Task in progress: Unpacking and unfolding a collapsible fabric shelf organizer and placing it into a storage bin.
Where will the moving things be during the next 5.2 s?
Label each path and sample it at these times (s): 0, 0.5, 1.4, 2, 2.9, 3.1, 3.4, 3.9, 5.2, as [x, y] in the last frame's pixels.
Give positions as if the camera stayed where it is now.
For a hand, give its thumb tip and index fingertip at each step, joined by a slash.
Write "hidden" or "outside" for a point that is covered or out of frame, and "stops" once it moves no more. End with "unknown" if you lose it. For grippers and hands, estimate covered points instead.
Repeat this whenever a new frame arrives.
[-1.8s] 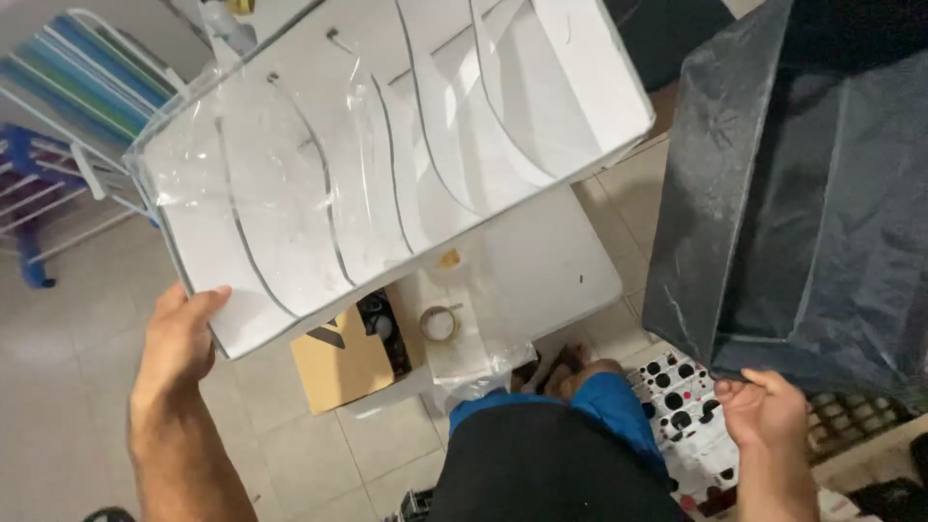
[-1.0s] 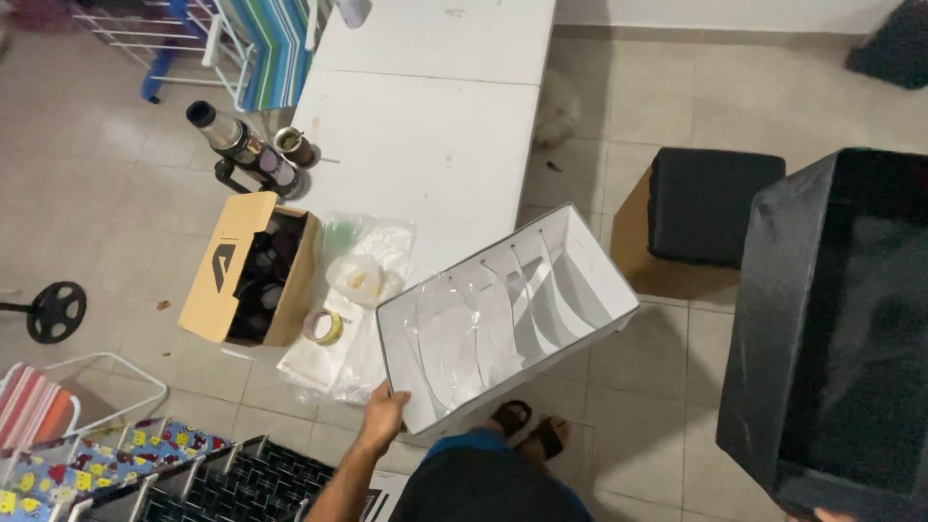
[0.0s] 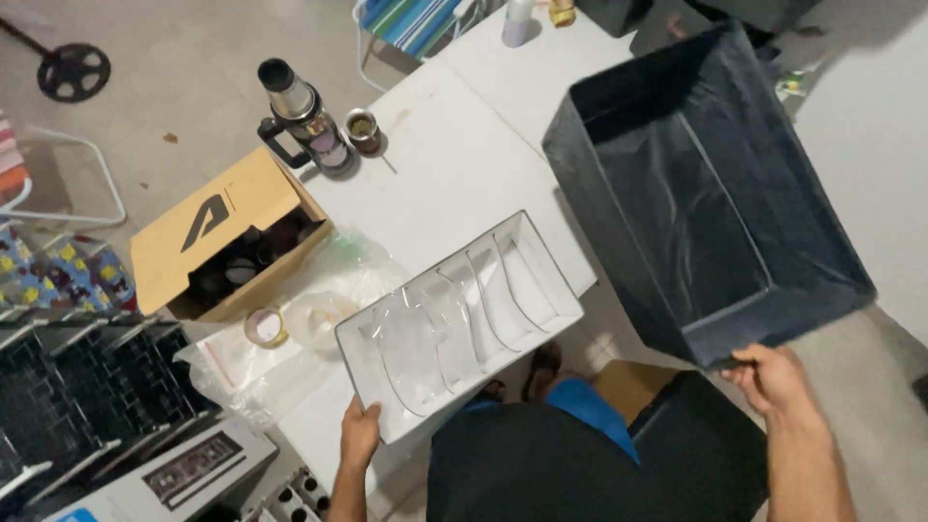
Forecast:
black fabric storage bin: [703, 196] [567, 140] [551, 129] [574, 112] stops
long clear plastic bag: [406, 341] [434, 297] [434, 297] [405, 319] [410, 284] [441, 273] [473, 138] [522, 117] [522, 117]
wide clear plastic bag: hidden hidden [461, 298] [482, 297] [554, 108] [556, 114] [592, 89] [618, 112] [618, 112]
left hand: [372, 409]/[370, 394] [441, 356]/[412, 349] [513, 293]/[498, 282] [452, 331]/[438, 316] [437, 292]/[420, 285] [440, 285]/[426, 279] [504, 170]/[501, 155] [496, 146]/[458, 141] [426, 405]/[356, 345]
right hand: [734, 357]/[735, 353] [682, 177]/[678, 176] [651, 115]/[647, 117] [503, 308]/[480, 278] [609, 70]/[614, 69] [606, 76]/[610, 74] [635, 53]/[641, 49] [686, 99]/[693, 90] [569, 253]/[558, 246]

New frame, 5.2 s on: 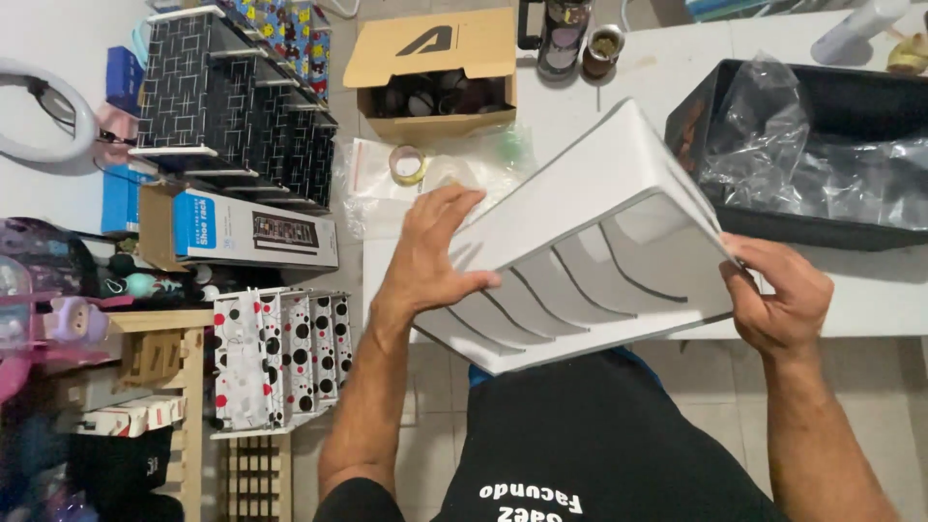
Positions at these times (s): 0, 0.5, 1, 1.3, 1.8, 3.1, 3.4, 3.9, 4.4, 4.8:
white fabric divider organizer: [580, 246] [593, 248] [627, 215] [630, 248] [629, 237] [570, 271] [572, 271] [582, 274] stops
left hand: [502, 284]/[483, 196] [534, 217]/[553, 182] [612, 323]/[606, 259] [437, 269]/[419, 249] [442, 261]/[438, 238] [691, 330]/[689, 325] [692, 331]/[683, 323] [563, 261]/[559, 266] [448, 214]/[446, 205] [460, 245]/[482, 228]
right hand: [729, 262]/[726, 246] [715, 255]/[728, 249] [710, 233]/[722, 195] [896, 263]/[831, 194] [822, 282]/[799, 253] [705, 322]/[701, 333] [708, 330]/[703, 323] [708, 333]/[712, 329] [704, 334]/[711, 311] [696, 230]/[685, 214]

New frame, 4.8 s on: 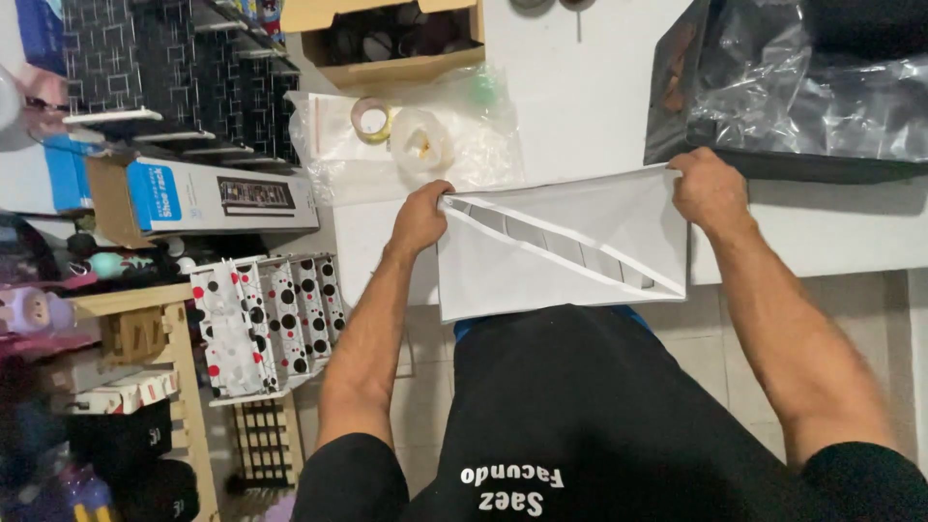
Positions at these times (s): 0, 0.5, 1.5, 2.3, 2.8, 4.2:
white fabric divider organizer: [563, 242] [587, 261] [588, 304] [580, 295] [575, 297] outside
long clear plastic bag: [754, 73] [754, 73] [754, 73] [754, 73] [754, 73] [752, 52]
left hand: [431, 218]/[454, 197] [466, 249]/[488, 221] [474, 299]/[483, 279] [515, 328]/[521, 285] [494, 296]/[498, 294] [776, 100]/[777, 72]
right hand: [686, 186]/[675, 168] [730, 210]/[730, 188] [696, 343]/[712, 302] [600, 343]/[603, 318] [631, 305]/[633, 304] outside

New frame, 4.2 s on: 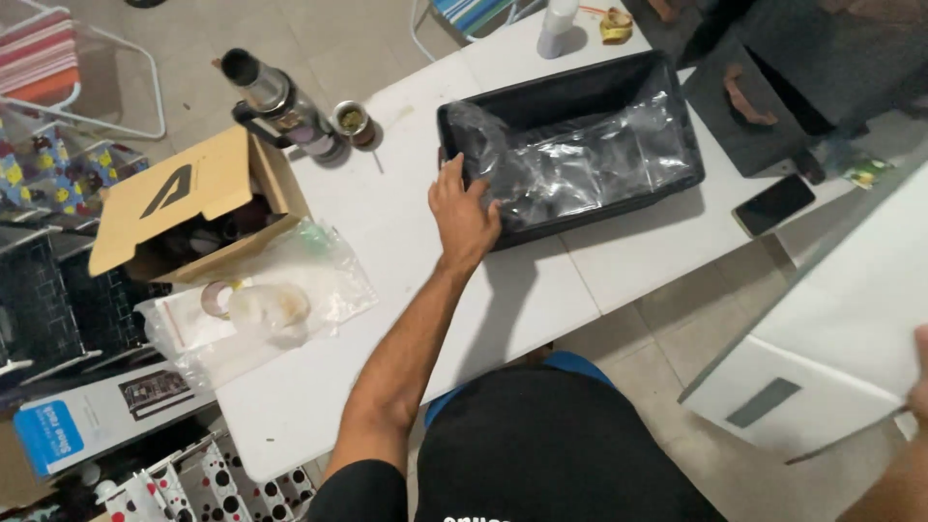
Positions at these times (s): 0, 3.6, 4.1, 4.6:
white fabric divider organizer: [826, 341] hidden hidden [608, 224]
long clear plastic bag: [490, 157] [424, 314] [399, 324] [342, 383]
left hand: [496, 205]/[487, 185] [350, 239]/[357, 219] [306, 243]/[308, 244] [23, 404]/[40, 394]

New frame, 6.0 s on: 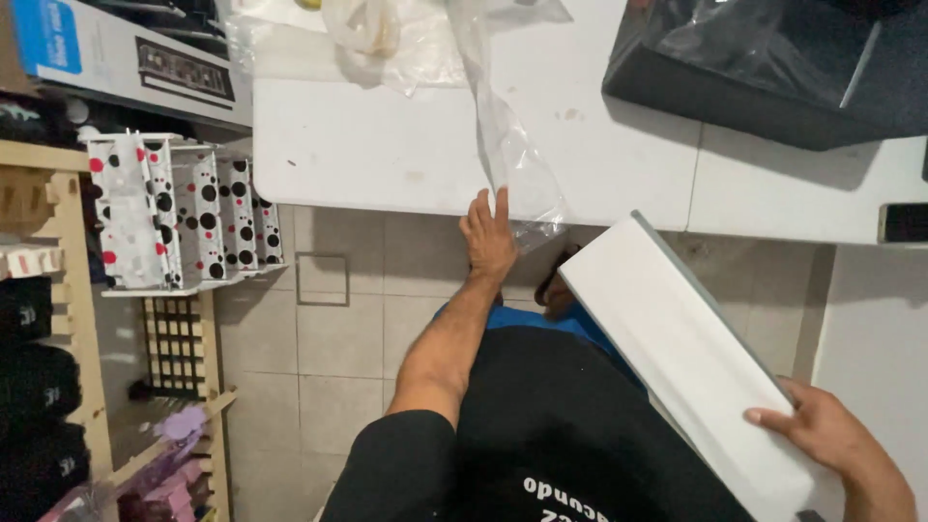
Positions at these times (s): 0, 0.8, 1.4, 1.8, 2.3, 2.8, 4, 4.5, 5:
white fabric divider organizer: [703, 377] [654, 373] [642, 376] [641, 376] [631, 350] [629, 348] [623, 342] [612, 323] [598, 273]
long clear plastic bag: [505, 130] [490, 131] [489, 139] [511, 132] [530, 129] [528, 134] [527, 132] [537, 126] [574, 131]
left hand: [498, 228]/[501, 188] [478, 221]/[491, 200] [481, 215]/[488, 206] [510, 215]/[511, 213] [505, 215]/[501, 199] [513, 219]/[516, 222] [527, 236]/[527, 239] [541, 215]/[537, 215] [584, 261]/[575, 262]
right hand: [744, 408]/[761, 391] [658, 368]/[651, 360] [643, 367]/[639, 355] [643, 366]/[641, 360] [648, 350]/[647, 339] [644, 346]/[645, 334] [638, 340]/[637, 329] [633, 328]/[632, 319] [626, 271]/[641, 264]

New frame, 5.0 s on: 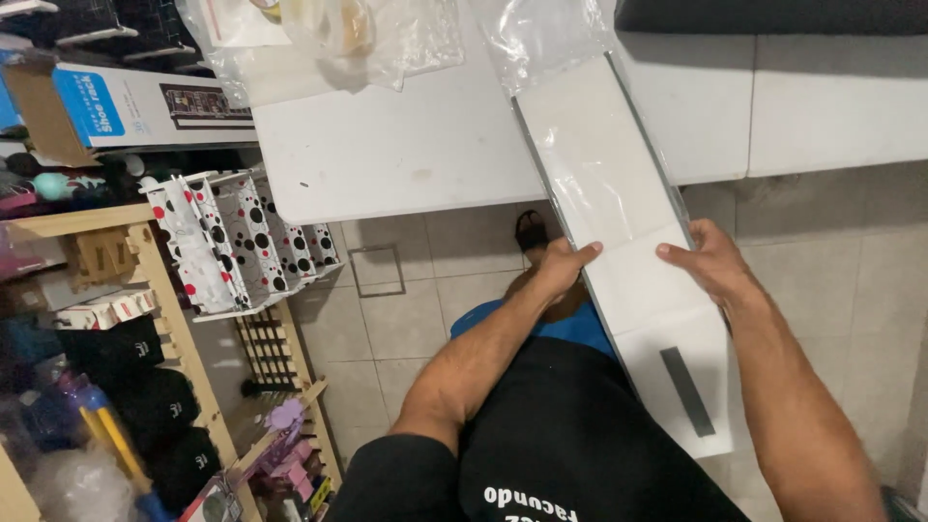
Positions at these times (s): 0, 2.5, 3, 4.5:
white fabric divider organizer: [626, 254] hidden [656, 3] hidden

